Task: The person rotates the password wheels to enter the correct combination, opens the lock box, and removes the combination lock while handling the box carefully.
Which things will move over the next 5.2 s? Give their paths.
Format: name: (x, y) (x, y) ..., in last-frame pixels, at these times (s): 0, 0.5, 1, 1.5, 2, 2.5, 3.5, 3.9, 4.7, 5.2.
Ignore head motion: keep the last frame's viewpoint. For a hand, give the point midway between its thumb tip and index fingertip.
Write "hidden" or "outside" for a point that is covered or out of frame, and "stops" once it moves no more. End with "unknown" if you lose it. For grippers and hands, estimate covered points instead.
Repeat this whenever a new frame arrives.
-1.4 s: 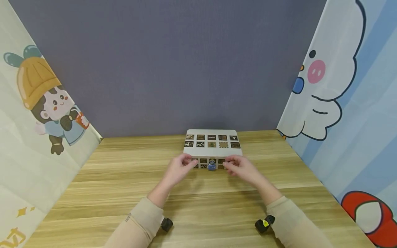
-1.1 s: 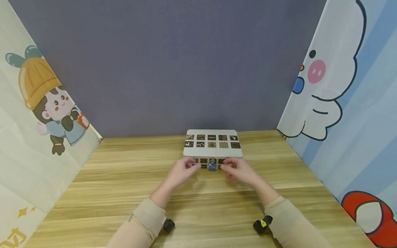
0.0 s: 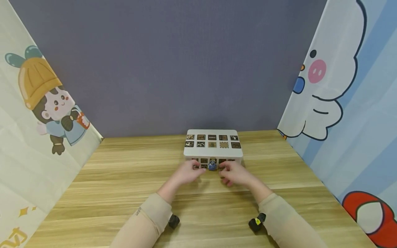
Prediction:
left hand: (205, 169) (206, 170) (208, 170) (210, 171) (210, 174) (211, 173) (211, 175) (213, 174) stops

